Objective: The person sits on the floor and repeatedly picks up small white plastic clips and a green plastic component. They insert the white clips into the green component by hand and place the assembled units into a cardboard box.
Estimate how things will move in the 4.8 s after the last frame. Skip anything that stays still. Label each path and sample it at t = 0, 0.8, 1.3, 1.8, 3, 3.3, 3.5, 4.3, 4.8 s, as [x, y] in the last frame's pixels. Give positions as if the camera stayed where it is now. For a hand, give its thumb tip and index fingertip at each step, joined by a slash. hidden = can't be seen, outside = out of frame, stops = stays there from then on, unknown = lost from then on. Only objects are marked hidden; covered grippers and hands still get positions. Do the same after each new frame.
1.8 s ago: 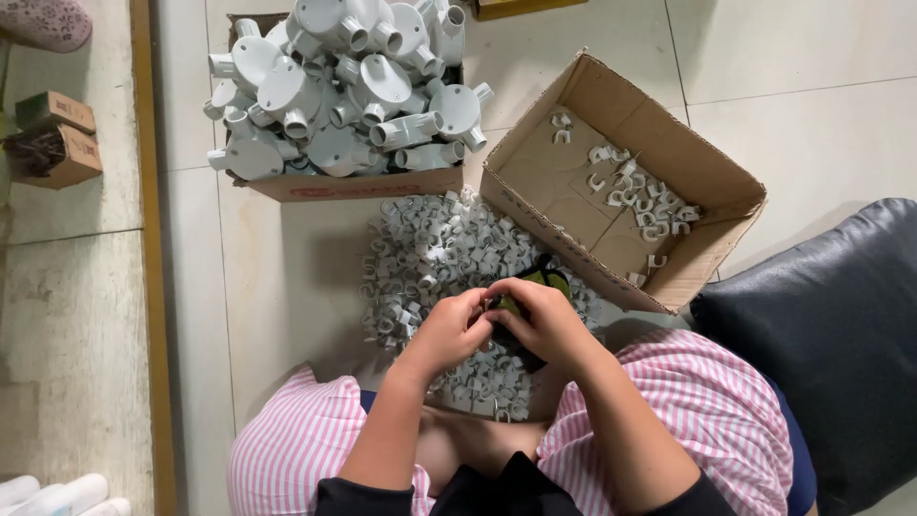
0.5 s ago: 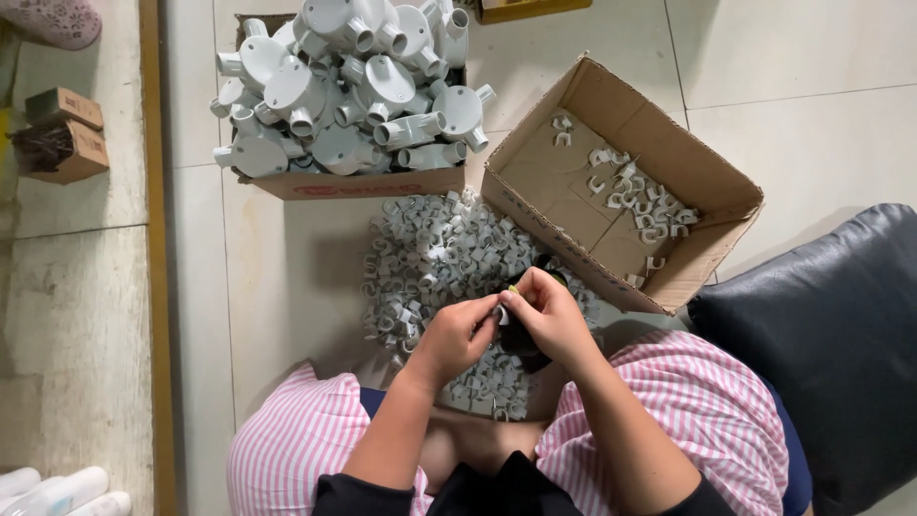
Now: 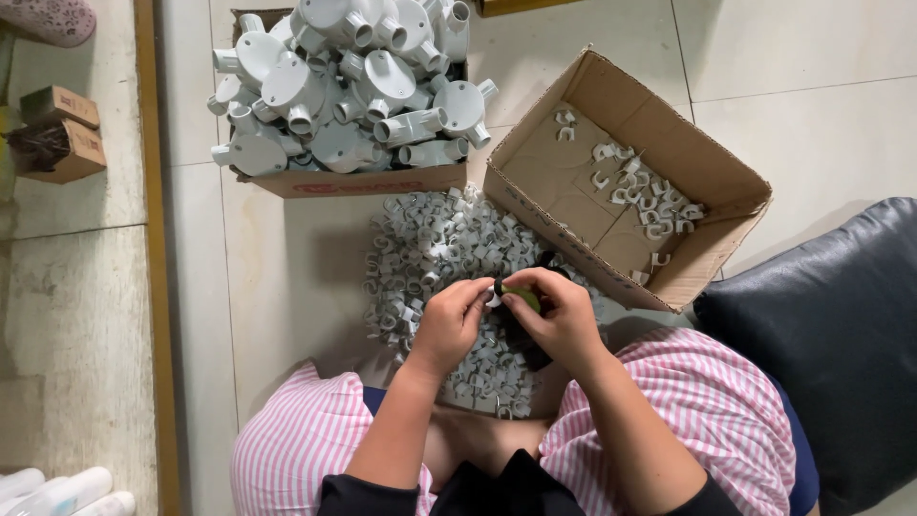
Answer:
green and black cloth: [524, 310] [528, 304] [528, 307] [531, 303] [523, 313] [522, 321] [527, 322] [533, 316] [535, 329]
small white plastic clip: [491, 295] [493, 298] [494, 306] [488, 290] [496, 285] [496, 287] [497, 289] [547, 173] hidden
left hand: [483, 290]/[495, 281] [485, 290]/[494, 280] [492, 297]/[496, 286] [483, 283]/[489, 278] [494, 285]/[497, 315] [502, 297]/[500, 311] [509, 305]/[501, 310] [444, 329]/[415, 320] [428, 330]/[419, 320]
right hand: [507, 296]/[506, 282] [516, 291]/[504, 295] [517, 301]/[510, 302] [509, 306]/[500, 304] [511, 283]/[514, 286] [510, 281]/[509, 285] [518, 272]/[518, 274] [552, 264]/[530, 265] [554, 273]/[536, 278]

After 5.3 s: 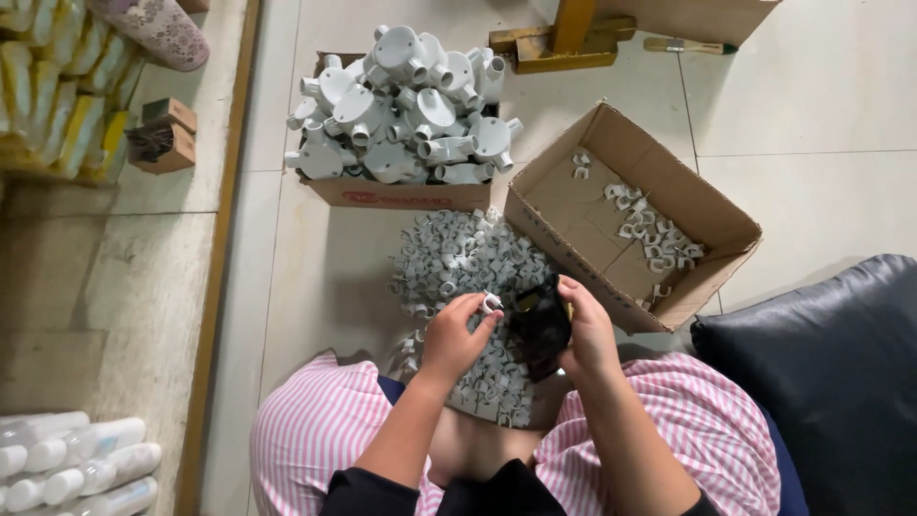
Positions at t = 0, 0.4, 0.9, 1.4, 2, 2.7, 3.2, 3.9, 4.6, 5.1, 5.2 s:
green and black cloth: [539, 327] [536, 309] [537, 300] [533, 302] [531, 300] [531, 299] [529, 298] [529, 307] [534, 298] stops
left hand: [497, 313]/[489, 298] [502, 314]/[503, 292] [487, 303]/[491, 290] [485, 305]/[485, 292] [489, 301]/[493, 293] [491, 304]/[495, 283] [488, 302]/[492, 271] [497, 312]/[503, 281] [484, 299]/[504, 282] [485, 296]/[508, 279] [478, 296]/[489, 276]
right hand: [561, 286]/[551, 277] [505, 302]/[502, 287] [496, 303]/[496, 297] [502, 300]/[502, 299] [500, 298]/[499, 302] [498, 300]/[498, 298] [500, 302]/[495, 299] [512, 297]/[507, 296] [505, 297]/[504, 294] [506, 297]/[501, 293] [495, 298]/[492, 288]

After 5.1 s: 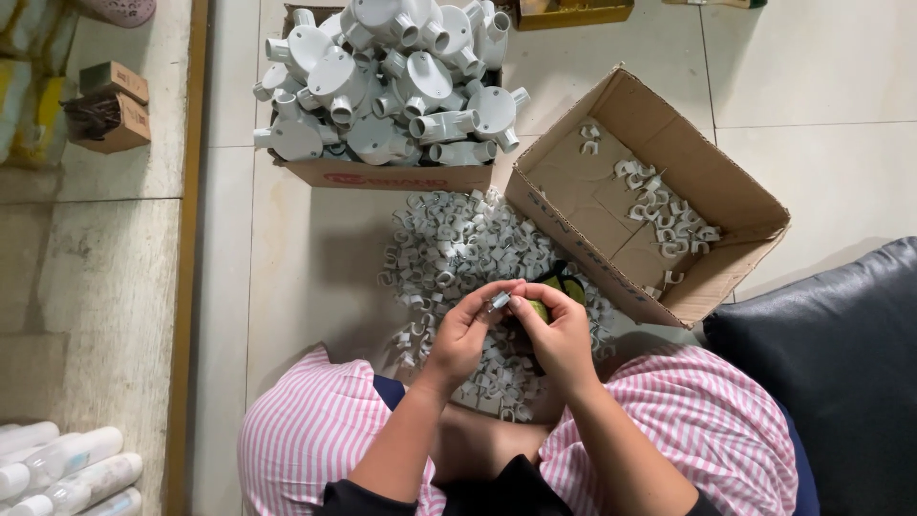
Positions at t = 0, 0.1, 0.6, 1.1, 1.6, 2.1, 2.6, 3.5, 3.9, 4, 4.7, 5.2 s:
green and black cloth: [547, 298] [546, 297] [552, 296] [545, 314] [538, 317] [547, 319] [580, 312] [542, 322] [536, 324] [537, 324] [546, 306] [548, 301]
small white plastic clip: [499, 301] [493, 292] [493, 296] [503, 307] [509, 316] [513, 317] [623, 227] [583, 238] stops
left hand: [491, 298]/[517, 278] [482, 296]/[495, 273] [494, 303]/[505, 277] [505, 313]/[512, 287] [515, 325]/[518, 296] [520, 328]/[522, 303] [637, 268]/[632, 192] [480, 315]/[471, 306] [480, 290]/[493, 289] [482, 291]/[493, 288] [489, 289]/[489, 266] [502, 296]/[506, 271]
right hand: [515, 299]/[509, 294] [503, 300]/[500, 290] [506, 305]/[496, 292] [525, 308]/[513, 309] [522, 313]/[524, 294] [538, 301]/[539, 294] [529, 310]/[534, 299] [540, 290]/[539, 279] [535, 288]/[528, 276] [534, 289]/[526, 277] [516, 292]/[515, 283] [517, 292]/[513, 282]

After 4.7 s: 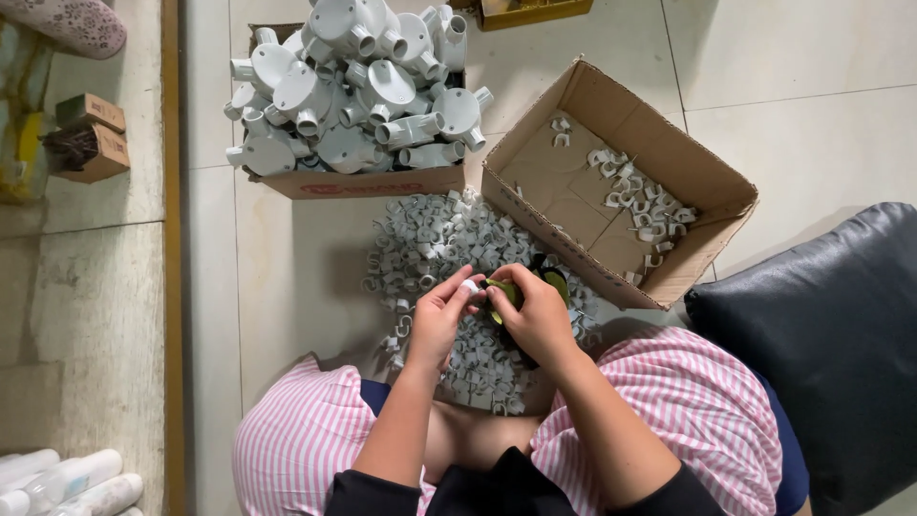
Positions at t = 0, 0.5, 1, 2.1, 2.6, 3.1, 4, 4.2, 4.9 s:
green and black cloth: [523, 298] [524, 293] [520, 296] [530, 295] [512, 313] stops
small white plastic clip: [470, 288] [480, 289] [464, 286] [476, 288] [487, 287] [492, 298] [481, 301] [494, 297] [497, 304]
left hand: [469, 287]/[469, 264] [481, 292]/[482, 267] [455, 278]/[462, 271] [478, 288]/[477, 266] [479, 288]/[480, 280] [488, 294]/[490, 286] [479, 291]/[482, 287] [486, 297]/[487, 289] [487, 296]/[478, 283]
right hand: [493, 287]/[491, 278] [493, 286]/[490, 278] [506, 284]/[498, 274] [485, 299]/[480, 288] [518, 269]/[500, 263] [502, 297]/[496, 284] [504, 297]/[476, 282] [512, 300]/[509, 268] [512, 298]/[496, 285]

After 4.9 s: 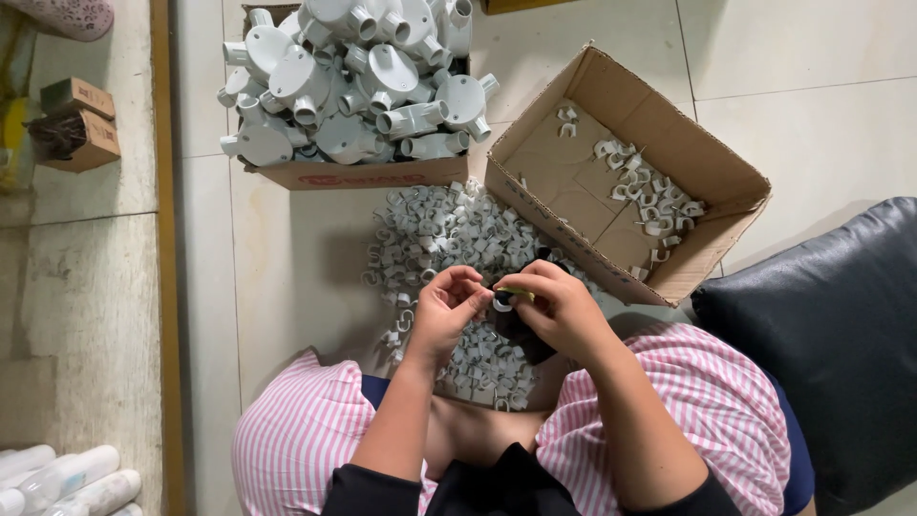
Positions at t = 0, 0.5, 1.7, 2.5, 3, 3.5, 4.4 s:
green and black cloth: [523, 312] [520, 311] [526, 305] [533, 294] [541, 289] [548, 295] [554, 310]
small white plastic clip: [502, 301] [493, 292] [491, 301] [490, 299] [486, 300] [485, 287] hidden
left hand: [492, 292]/[481, 279] [480, 285]/[466, 286] [487, 286]/[493, 280] [495, 299]/[500, 292] [490, 306]/[493, 296] [484, 287]/[489, 275] [471, 307]/[459, 287]
right hand: [517, 295]/[501, 282] [511, 287]/[500, 275] [504, 300]/[497, 307] [502, 300]/[485, 279] [498, 306]/[488, 287] [489, 307]/[479, 291] [596, 261]/[581, 242]

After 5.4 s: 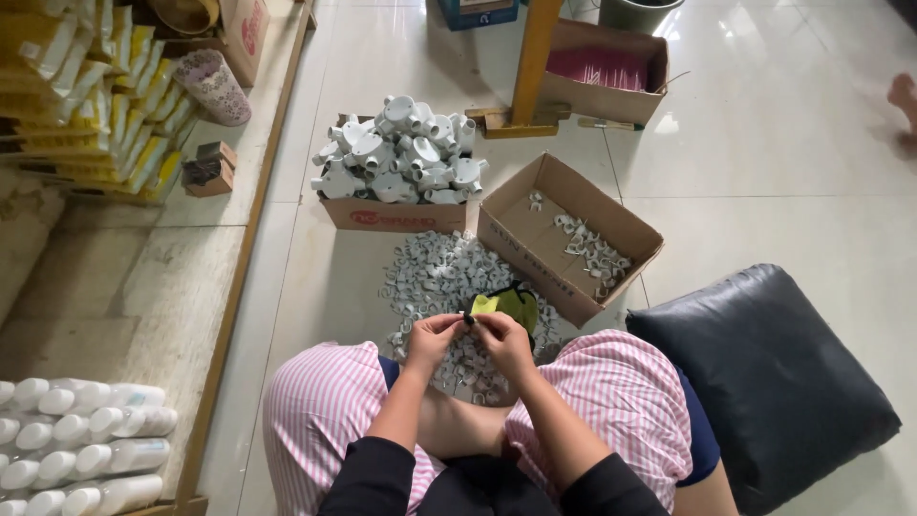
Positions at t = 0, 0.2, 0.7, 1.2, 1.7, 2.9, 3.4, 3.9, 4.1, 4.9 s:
green and black cloth: [507, 311] [503, 307] [500, 297] [500, 286] [503, 279] [510, 289] stops
small white plastic clip: [466, 320] [470, 324] [474, 310] [463, 299] [462, 302] hidden hidden hidden hidden hidden
small white plastic clip: hidden hidden hidden hidden hidden hidden [472, 303] [470, 288] [471, 287] [467, 279]
left hand: [465, 321]/[464, 314] [472, 325]/[472, 319] [476, 312]/[475, 310] [461, 290]/[460, 284] [456, 294]/[461, 294] [463, 331]/[467, 313] [469, 295]/[470, 288] [468, 288]/[467, 283] stops
right hand: [477, 322]/[474, 312] [477, 317]/[479, 309] [478, 298]/[474, 298] [470, 292]/[465, 288] [484, 277]/[476, 273] [532, 266]/[527, 279] [511, 269]/[502, 269] [483, 279]/[479, 270] [477, 281]/[474, 271] [475, 286]/[470, 286]

